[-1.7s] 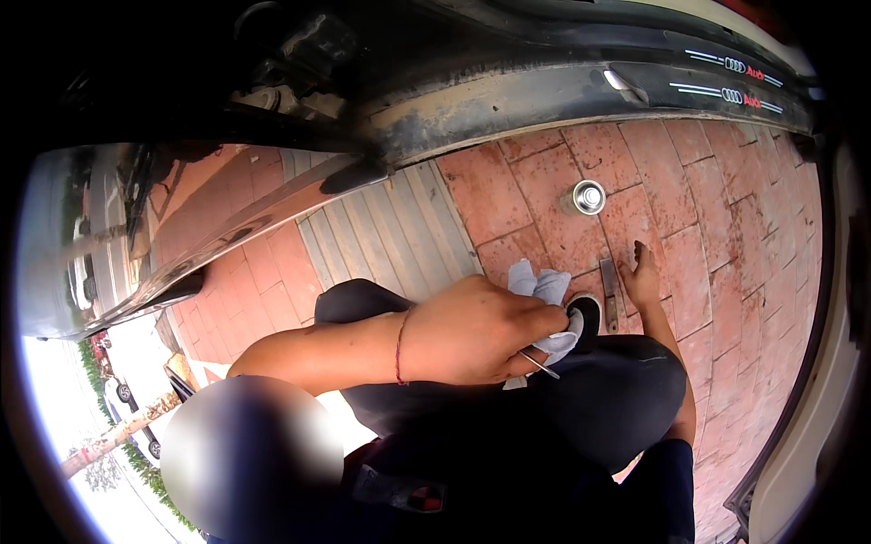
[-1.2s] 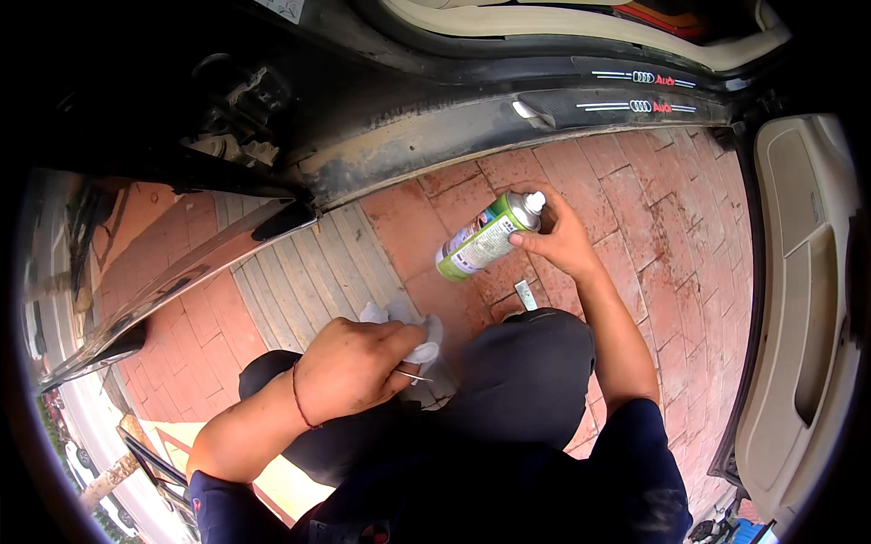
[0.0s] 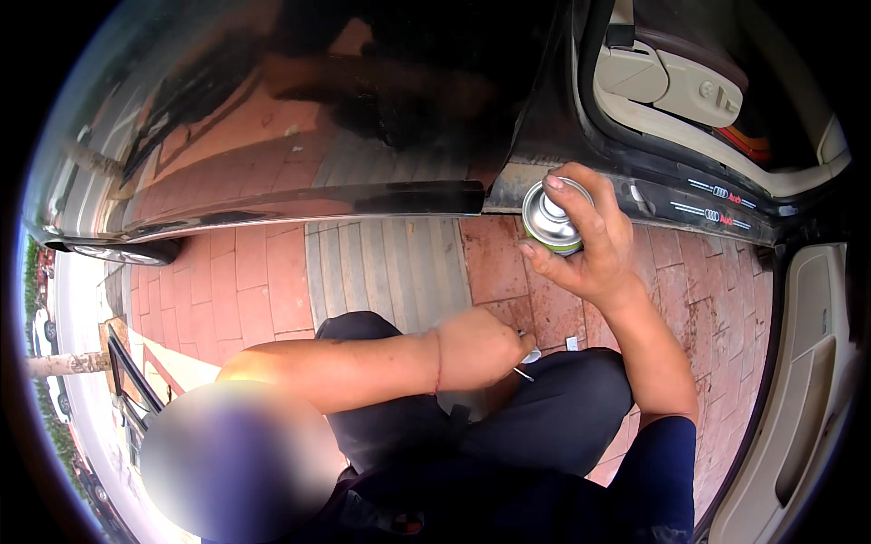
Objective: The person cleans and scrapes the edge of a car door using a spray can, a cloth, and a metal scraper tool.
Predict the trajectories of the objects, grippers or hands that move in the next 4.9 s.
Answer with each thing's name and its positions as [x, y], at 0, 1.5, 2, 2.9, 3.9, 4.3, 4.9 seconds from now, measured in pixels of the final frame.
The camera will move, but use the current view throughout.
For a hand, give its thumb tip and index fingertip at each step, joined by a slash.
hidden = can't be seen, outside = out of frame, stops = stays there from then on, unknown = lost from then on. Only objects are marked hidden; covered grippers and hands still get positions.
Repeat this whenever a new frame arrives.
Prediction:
green and white spray can: [553, 218] hidden hidden [648, 322] [633, 332] stops
light grey cloth: [528, 354] [498, 337] [501, 329] [517, 354] [548, 277] [540, 243] [498, 343]
flat metal scraper: [572, 345] [572, 345] [572, 345] [572, 345] [596, 333] [591, 328] [518, 246]
small thin screwdriver: [523, 374] [520, 330] [526, 322] [518, 356] hidden hidden [492, 355]
left hand: [505, 361]/[508, 344] [505, 335]/[513, 322] [513, 326]/[525, 310] [510, 357]/[522, 339] [554, 258]/[555, 255] [532, 236]/[527, 238] [501, 350]/[489, 335]

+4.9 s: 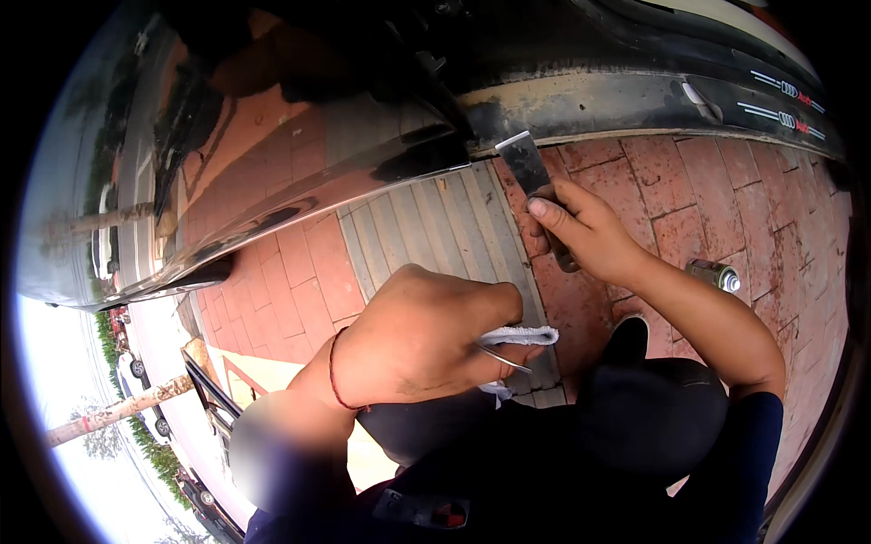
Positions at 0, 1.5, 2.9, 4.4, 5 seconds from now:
light grey cloth: [514, 343] [489, 303] [453, 220] [501, 245] [509, 246]
flat metal scraper: [536, 194] [518, 197] [501, 183] [505, 199] [504, 178]
small thin screwdriver: [505, 360] [486, 358] [519, 261] [516, 285] [519, 287]
left hand: [519, 351]/[499, 333] [492, 340]/[502, 305] [486, 272]/[492, 159] [498, 278]/[509, 199] [506, 274]/[508, 211]
right hand: [536, 203]/[533, 215] [514, 196]/[508, 201] [497, 198]/[493, 192] [503, 202]/[494, 198] [497, 182]/[494, 191]

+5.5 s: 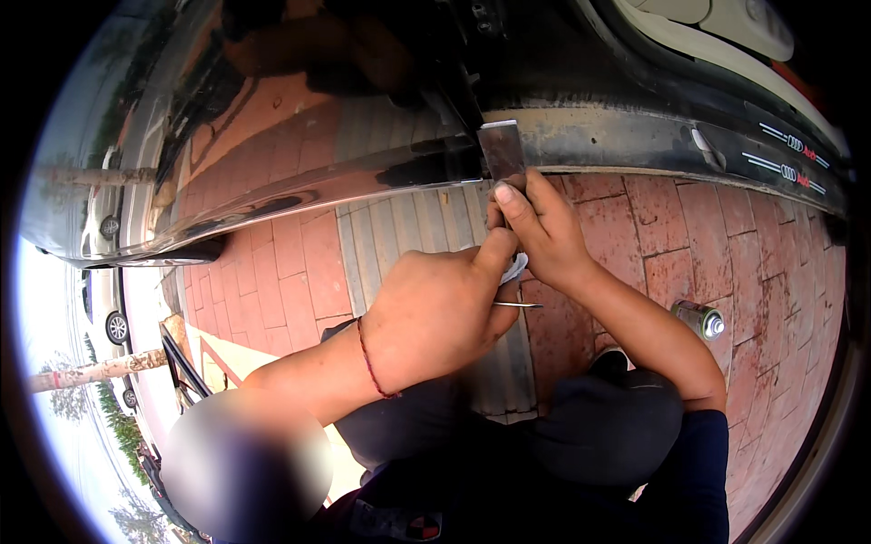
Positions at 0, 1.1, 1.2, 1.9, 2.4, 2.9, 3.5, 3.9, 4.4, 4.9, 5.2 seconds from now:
light grey cloth: [514, 265] [517, 268] [515, 271] [509, 266] [508, 243] [495, 196] [495, 179] [497, 174] [504, 212] [514, 267] [499, 284]
flat metal scraper: [509, 190] [507, 176] [512, 181] [563, 272] [573, 307] stops
small thin screwdriver: [516, 305] [517, 306] [517, 309] [506, 303] [484, 259] [488, 238] [504, 225] [507, 220] [501, 229] [448, 243] [475, 272]
left hand: [508, 299]/[500, 242] [507, 301]/[504, 255] [507, 300]/[506, 256] [503, 292]/[494, 265] [504, 247]/[495, 216] [490, 239]/[483, 219] [506, 222]/[499, 212] [505, 225]/[499, 211] [502, 230]/[496, 213] [474, 238]/[465, 223] [483, 278]/[478, 269]
right hand: [502, 189]/[498, 200] [495, 176]/[492, 185] [498, 176]/[495, 186] [563, 279]/[568, 278] [524, 269]/[514, 226] [498, 149]/[518, 133] [483, 135]/[504, 119] [487, 136]/[507, 123] [487, 134]/[506, 122] [525, 245]/[520, 242] [575, 297]/[583, 286]

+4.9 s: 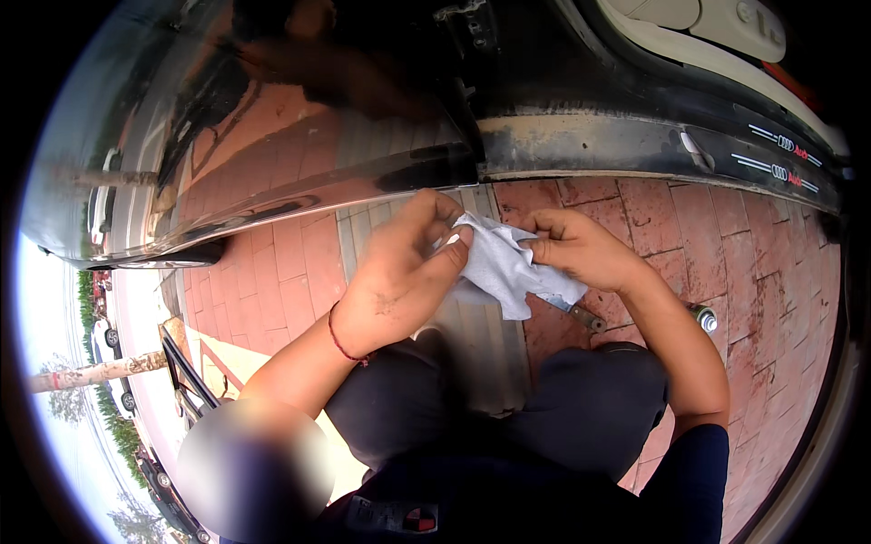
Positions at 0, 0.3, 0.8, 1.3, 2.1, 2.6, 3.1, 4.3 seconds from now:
light grey cloth: [509, 267] [495, 282] [512, 281] [515, 267] [507, 339] [516, 311] [518, 338] [508, 315]
flat metal scraper: [574, 311] [567, 306] [572, 303] [562, 305] [509, 173] [509, 173] [501, 162] [501, 155]
small thin screwdriver: [446, 243] [472, 271] [491, 254] [489, 271] [552, 423] [533, 421] [524, 422] [542, 413]
left hand: [471, 239]/[462, 224] [479, 277]/[475, 268] [505, 267]/[496, 265] [497, 279]/[493, 265] [541, 409]/[547, 391] [534, 398]/[551, 374] [524, 398]/[535, 377] [534, 392]/[549, 372]
right hand: [520, 245]/[515, 243] [570, 298]/[578, 286] [556, 279]/[557, 274] [567, 320]/[571, 300] [506, 179]/[504, 184] [496, 174]/[505, 173] [480, 162]/[492, 163] [478, 158]/[495, 157]

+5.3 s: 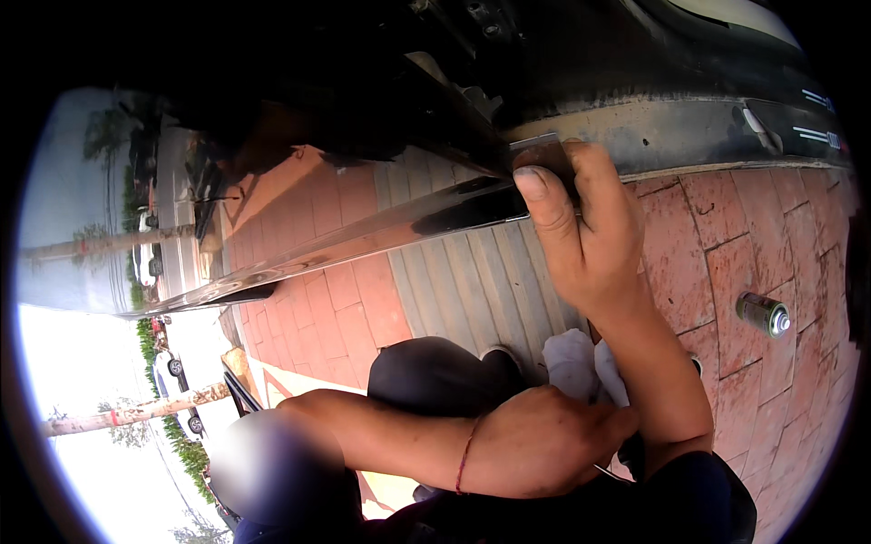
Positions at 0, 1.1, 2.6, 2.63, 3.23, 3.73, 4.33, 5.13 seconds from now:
light grey cloth: [581, 367] [590, 374] [584, 379] [584, 379] [583, 373] [582, 377] [585, 386] [582, 399]
flat metal scraper: [548, 174] [546, 173] [533, 159] [533, 158] [525, 155] [517, 135] [518, 147] [507, 110]
small thin screwdriver: [612, 475] [617, 476] [616, 474] [617, 475] [625, 463] [624, 473] [619, 479] [617, 495]
left hand: [597, 455]/[614, 425] [608, 452]/[618, 435] [607, 452]/[623, 433] [608, 452]/[624, 432] [607, 451]/[630, 424] [604, 458]/[628, 431] [606, 468]/[627, 445] [615, 483]/[633, 462]
right hand: [516, 181]/[539, 172] [523, 177]/[535, 171] [500, 170]/[516, 154] [500, 169]/[516, 154] [487, 167]/[516, 162] [487, 158]/[511, 160] [475, 167]/[497, 169] [454, 100]/[482, 138]

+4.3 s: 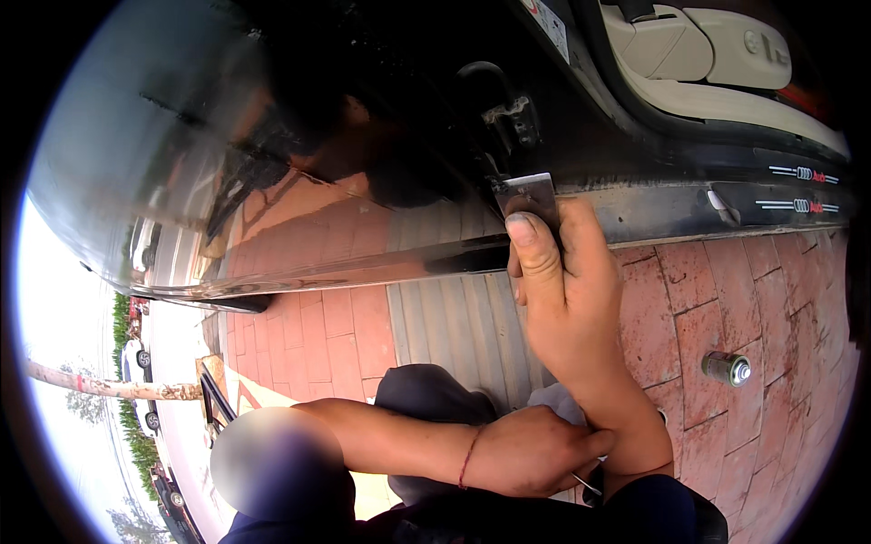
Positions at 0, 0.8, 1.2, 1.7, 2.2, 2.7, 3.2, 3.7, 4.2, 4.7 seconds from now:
light grey cloth: [558, 404] [556, 411] [560, 415] [553, 415] [591, 489] [598, 486] [592, 496] [600, 487] [598, 426] [599, 435]
flat metal scraper: [531, 215] [532, 196] [523, 182] [528, 164] [520, 142] [502, 80] [507, 179] [520, 179] [459, 102] outside
small thin screwdriver: [587, 484] [585, 496] [579, 493] [576, 503] [563, 508] [563, 503] [559, 511] [561, 500] [549, 462] [560, 442]
left hand: [575, 475]/[593, 454] [583, 486]/[598, 465] [586, 486]/[605, 466] [596, 494]/[607, 479] [596, 500]/[605, 492] [600, 497]/[617, 487] [595, 503]/[608, 497] [597, 492]/[613, 486] [599, 449]/[611, 436] [603, 433]/[615, 417]
right hand: [505, 223]/[515, 227] [511, 188]/[514, 208] [501, 178]/[509, 202] [501, 154]/[517, 194] [478, 92]/[507, 157] [442, 8]/[488, 95] [466, 75]/[495, 148] [472, 78]/[507, 143] outside/[441, 49] unknown

